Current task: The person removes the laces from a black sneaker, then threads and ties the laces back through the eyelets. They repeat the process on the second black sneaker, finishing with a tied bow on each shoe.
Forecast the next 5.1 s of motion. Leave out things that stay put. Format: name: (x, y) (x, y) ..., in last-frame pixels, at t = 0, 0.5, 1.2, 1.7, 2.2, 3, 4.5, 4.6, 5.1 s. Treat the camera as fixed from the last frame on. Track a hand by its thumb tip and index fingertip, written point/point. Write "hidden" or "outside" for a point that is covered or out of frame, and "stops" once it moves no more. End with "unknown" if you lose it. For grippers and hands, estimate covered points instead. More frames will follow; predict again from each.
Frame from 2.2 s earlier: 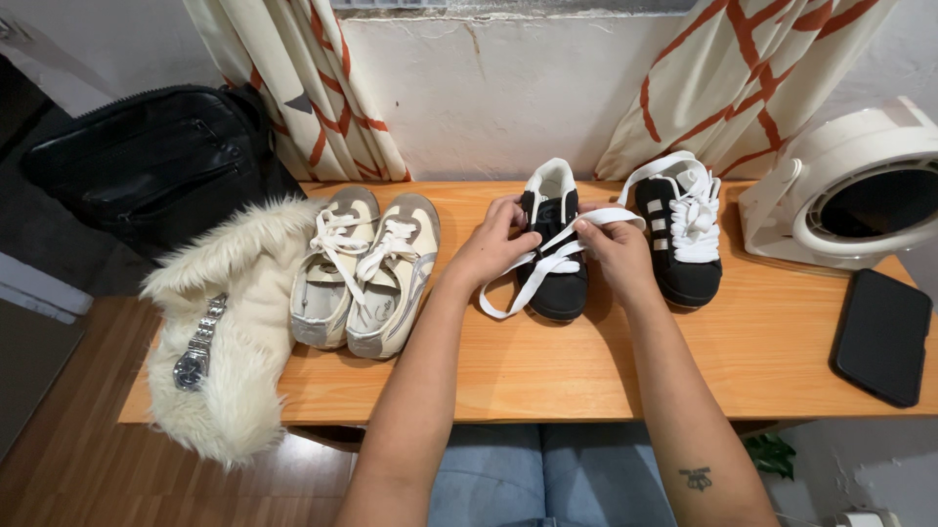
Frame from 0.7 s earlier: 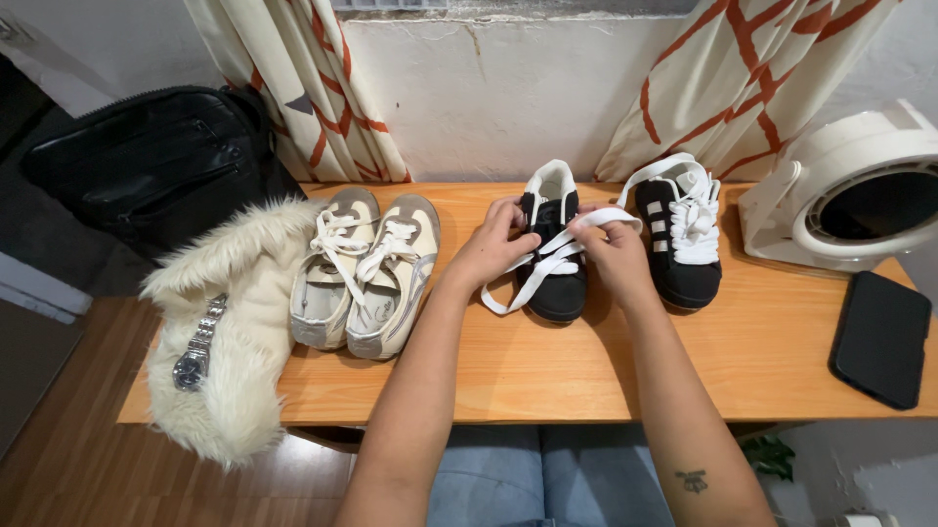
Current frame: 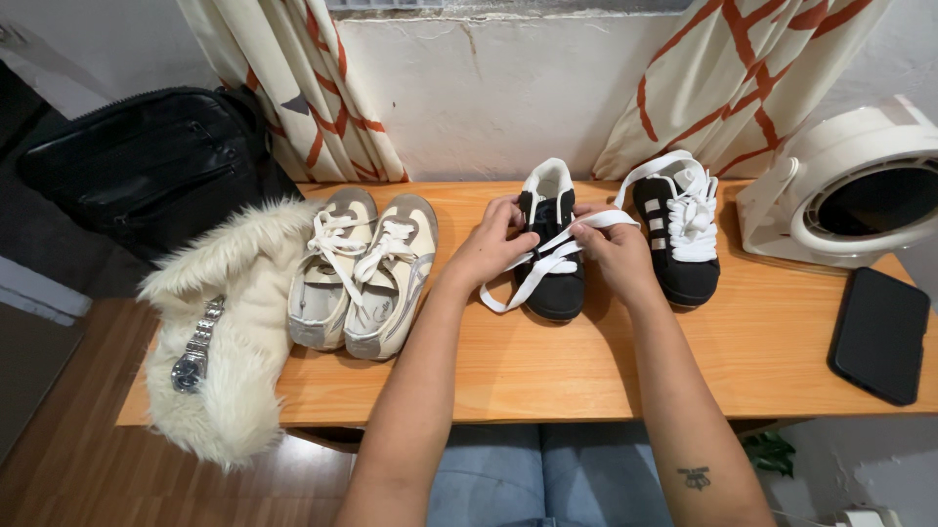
right hand: (577, 228)/(573, 214) (582, 220)/(578, 225) (571, 237)/(579, 217) (577, 226)/(576, 221) (589, 219)/(594, 225) (578, 224)/(587, 230) (588, 220)/(598, 228) (586, 217)/(596, 224) (568, 237)/(575, 223)

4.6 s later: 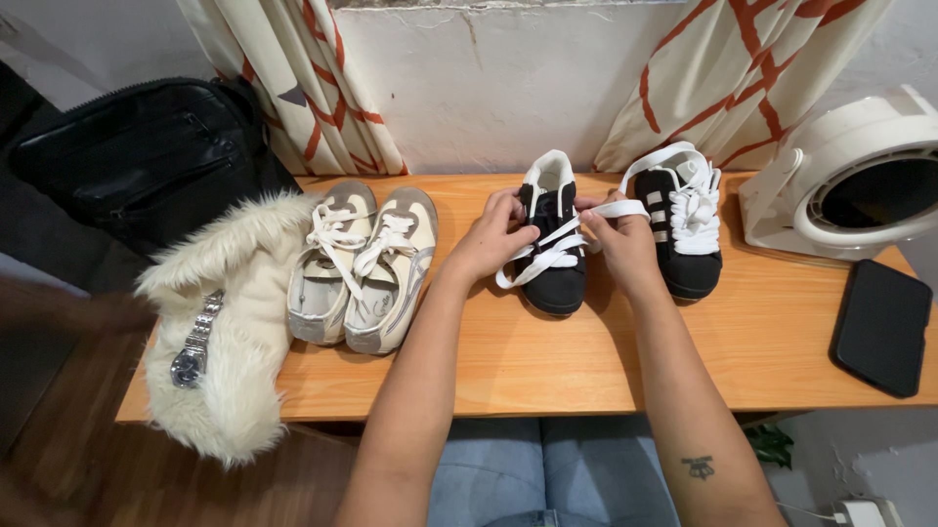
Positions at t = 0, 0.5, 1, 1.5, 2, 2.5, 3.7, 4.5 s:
left hand: (536, 231)/(523, 198) (535, 230)/(523, 194) (571, 229)/(563, 213) (553, 208)/(550, 185) (548, 229)/(541, 180) (543, 230)/(537, 183) (567, 242)/(557, 237) (512, 230)/(520, 240)
right hand: (583, 211)/(594, 217) (565, 231)/(572, 217) (583, 212)/(586, 213) (565, 228)/(568, 222) (570, 222)/(575, 206) (593, 205)/(590, 205) stops

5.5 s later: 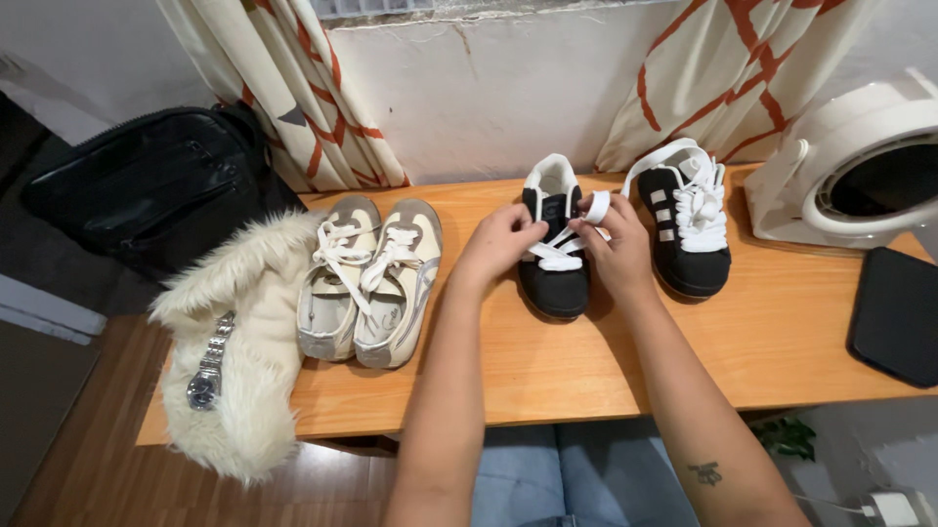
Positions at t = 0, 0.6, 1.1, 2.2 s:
left hand: (545, 225)/(525, 235) (538, 226)/(521, 235) (537, 227)/(518, 237) (523, 231)/(521, 234)
right hand: (575, 225)/(580, 211) (588, 210)/(582, 212) (562, 232)/(570, 204) (567, 219)/(563, 211)

